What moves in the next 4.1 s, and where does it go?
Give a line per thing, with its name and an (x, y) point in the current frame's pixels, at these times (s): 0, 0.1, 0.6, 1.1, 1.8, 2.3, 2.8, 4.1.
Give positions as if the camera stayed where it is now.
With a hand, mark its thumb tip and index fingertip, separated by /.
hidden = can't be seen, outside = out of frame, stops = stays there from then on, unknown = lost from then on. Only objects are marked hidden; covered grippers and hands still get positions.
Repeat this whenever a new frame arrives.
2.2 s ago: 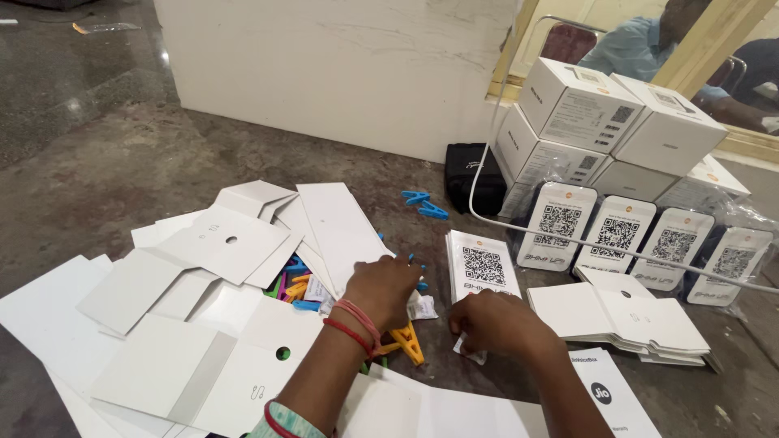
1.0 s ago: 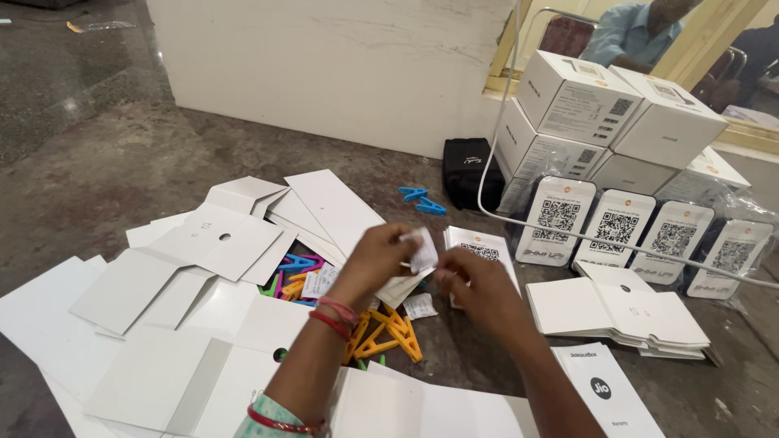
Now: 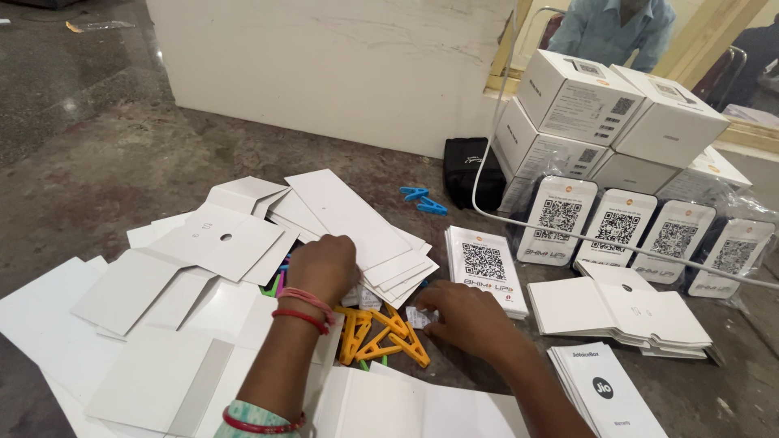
bunch of small white sachets: (417, 318) (419, 316) (421, 318) (430, 285) (378, 298) (396, 301) (425, 280) (425, 294)
stack of long white cardboard strips: (355, 234) (357, 233) (358, 231) (363, 212) stops
left hand: (345, 267)/(339, 265) (348, 263)/(346, 265) (367, 281)/(370, 275) (416, 263)/(416, 261) (373, 271)/(364, 263) (375, 288)/(372, 279) (428, 263)/(426, 259) (365, 263)/(368, 250)
right hand: (428, 331)/(423, 309) (430, 325)/(425, 310) (435, 320)/(430, 313) (442, 293)/(443, 286) (390, 304)/(386, 277) (391, 310)/(398, 288) (454, 262)/(420, 269) (423, 280)/(413, 275)

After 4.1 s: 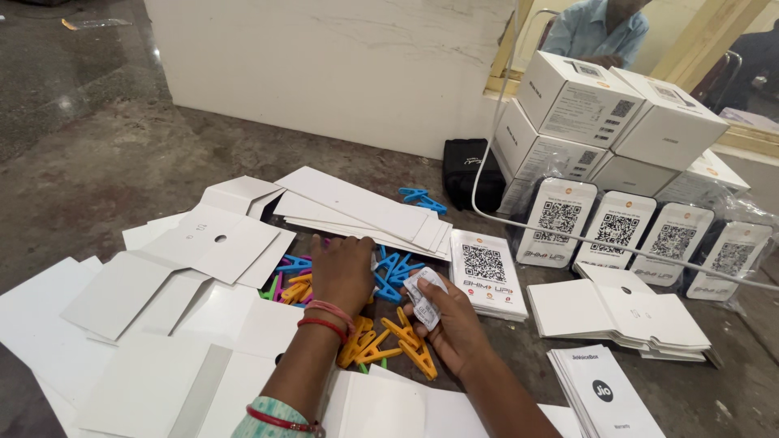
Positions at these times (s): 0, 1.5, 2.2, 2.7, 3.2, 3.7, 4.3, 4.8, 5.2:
left hand: (365, 265)/(368, 252) (368, 294)/(370, 271) (421, 304)/(430, 272) (339, 292)/(343, 279) (349, 280)/(355, 282) (413, 260)/(409, 247) (367, 289)/(374, 267) (370, 278)/(372, 270) (401, 259)/(407, 247)
right hand: (423, 282)/(413, 277) (417, 284)/(411, 281) (443, 270)/(422, 275) (418, 284)/(413, 280) (415, 286)/(410, 282) (428, 280)/(410, 280) (416, 285)/(412, 280) stops

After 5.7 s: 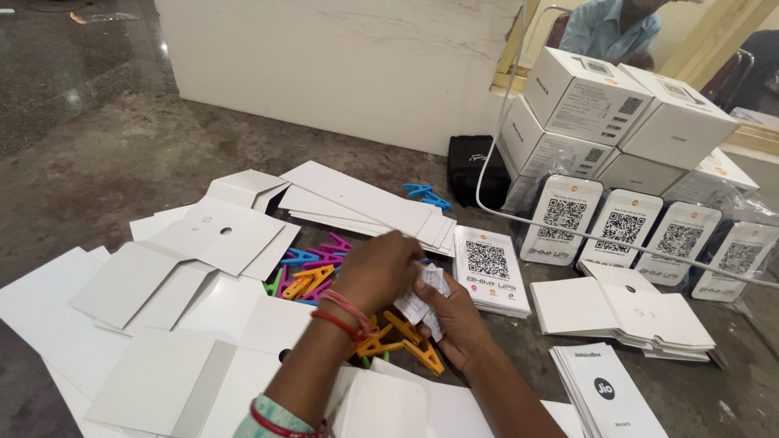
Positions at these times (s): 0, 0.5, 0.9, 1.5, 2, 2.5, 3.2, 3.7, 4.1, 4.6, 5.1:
bunch of small white sachets: (422, 298) (419, 300) (421, 294) (429, 294) (436, 293) (463, 272) (557, 289) (672, 377) (668, 392) (671, 393) (686, 402)
left hand: (413, 269)/(413, 261) (358, 290)/(358, 279) (425, 254)/(425, 247) (423, 270)/(416, 261) (427, 272)/(426, 260) (435, 265)/(439, 250) (520, 331)/(524, 288) outside/(655, 416) outside/(651, 417) outside/(612, 404) (386, 324)/(385, 295)
right hand: (417, 280)/(411, 278) (415, 283)/(414, 282) (413, 285)/(409, 282) (430, 274)/(420, 276) (455, 259)/(429, 266) (452, 278)/(450, 254) (548, 283)/(536, 264) (676, 388)/(650, 360) (674, 425)/(646, 372) (665, 398)/(648, 355) (446, 390)/(438, 340)

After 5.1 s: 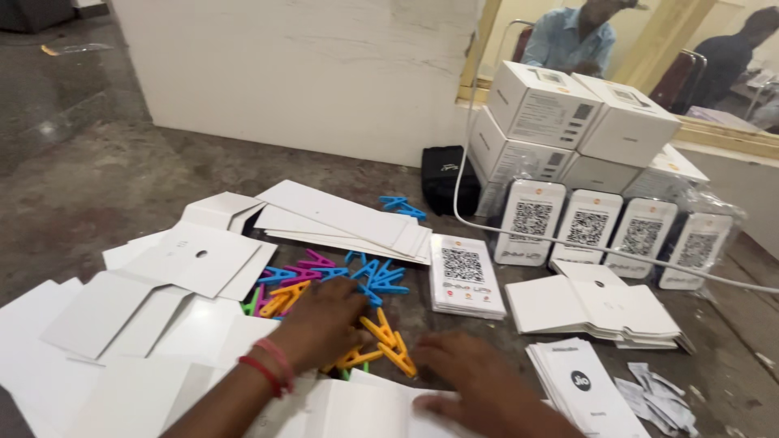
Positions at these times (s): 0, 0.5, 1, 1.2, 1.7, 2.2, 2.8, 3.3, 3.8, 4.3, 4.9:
white folded cardboard insert with hole: (234, 372) (276, 390) (341, 299) (361, 304) (378, 296) (485, 328) (648, 278) (608, 301) (610, 302) (611, 303) (619, 288)
stack of white folded cardboard inserts: (601, 308) (601, 308) (601, 308) (601, 308) (601, 308) (601, 308) (601, 308) (601, 308) (613, 312) (612, 312) (620, 298)
left hand: (364, 341)/(363, 312) (322, 303)/(316, 282) (319, 364)/(326, 272) (295, 373)/(312, 269) (341, 331)/(338, 254) (452, 377)/(441, 281) (637, 318)/(610, 238) (565, 335)/(562, 270) (556, 337)/(551, 274) (558, 342)/(551, 272) (563, 332)/(546, 274)
right hand: (425, 402)/(416, 353) (376, 422)/(378, 339) (436, 340)/(449, 297) (467, 316)/(469, 288) (434, 350)/(450, 279) (517, 397)/(508, 284) (695, 319)/(677, 259) (661, 343)/(649, 306) (636, 346)/(645, 291) (640, 346)/(662, 299) (688, 320)/(702, 297)

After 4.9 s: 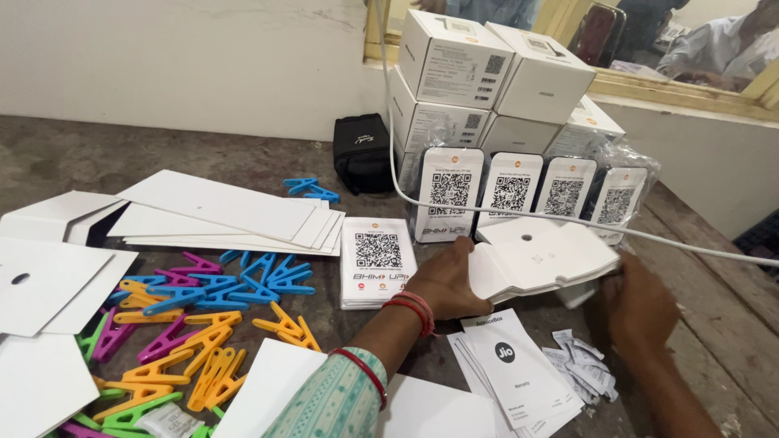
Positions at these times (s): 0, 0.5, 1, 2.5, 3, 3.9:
white folded cardboard insert with hole: (539, 257) (535, 278) (537, 278) (533, 287) stops
stack of white folded cardboard inserts: (539, 269) (535, 288) (537, 288) (534, 296) stops
stack of Jio warranty booklets: (511, 367) (511, 367) (511, 367) (507, 376) (509, 384) (499, 390)
left hand: (485, 311)/(468, 250) (481, 320)/(471, 266) (488, 324)/(472, 256) (475, 401)/(471, 381) (497, 428)/(480, 383) (439, 371)/(433, 335)
right hand: (607, 279)/(618, 255) (598, 308)/(603, 281) (592, 307)/(599, 280) (523, 366)/(529, 343) (525, 362)/(531, 343) (479, 360)/(486, 327)

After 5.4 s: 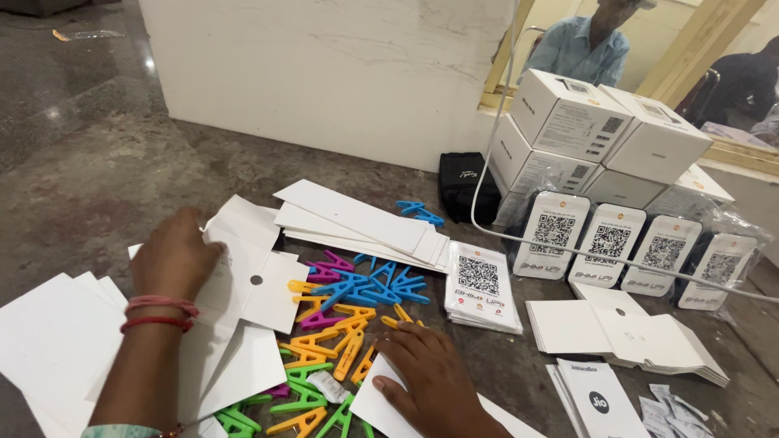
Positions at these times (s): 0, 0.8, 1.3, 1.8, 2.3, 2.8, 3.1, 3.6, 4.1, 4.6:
white folded cardboard insert with hole: (226, 275) (439, 333) (510, 272) (637, 265) (675, 315) (653, 325) (647, 328) (633, 323) (644, 334) (644, 334)
left hand: (225, 245)/(202, 219) (434, 284)/(441, 264) (465, 278)/(455, 271) (588, 305)/(589, 295) (616, 360)/(584, 275) (619, 361)/(591, 289) (601, 360)/(574, 292) (593, 350)/(561, 290) (413, 274)/(389, 230) (269, 266)/(221, 248)
right hand: (378, 383)/(378, 342) (512, 277)/(507, 255) (573, 280)/(584, 262) (654, 328)/(676, 258) (698, 360)/(710, 292) (704, 350)/(723, 313) (691, 361)/(698, 327) (659, 334)/(664, 304) (449, 352)/(451, 320) (415, 378)/(416, 344)

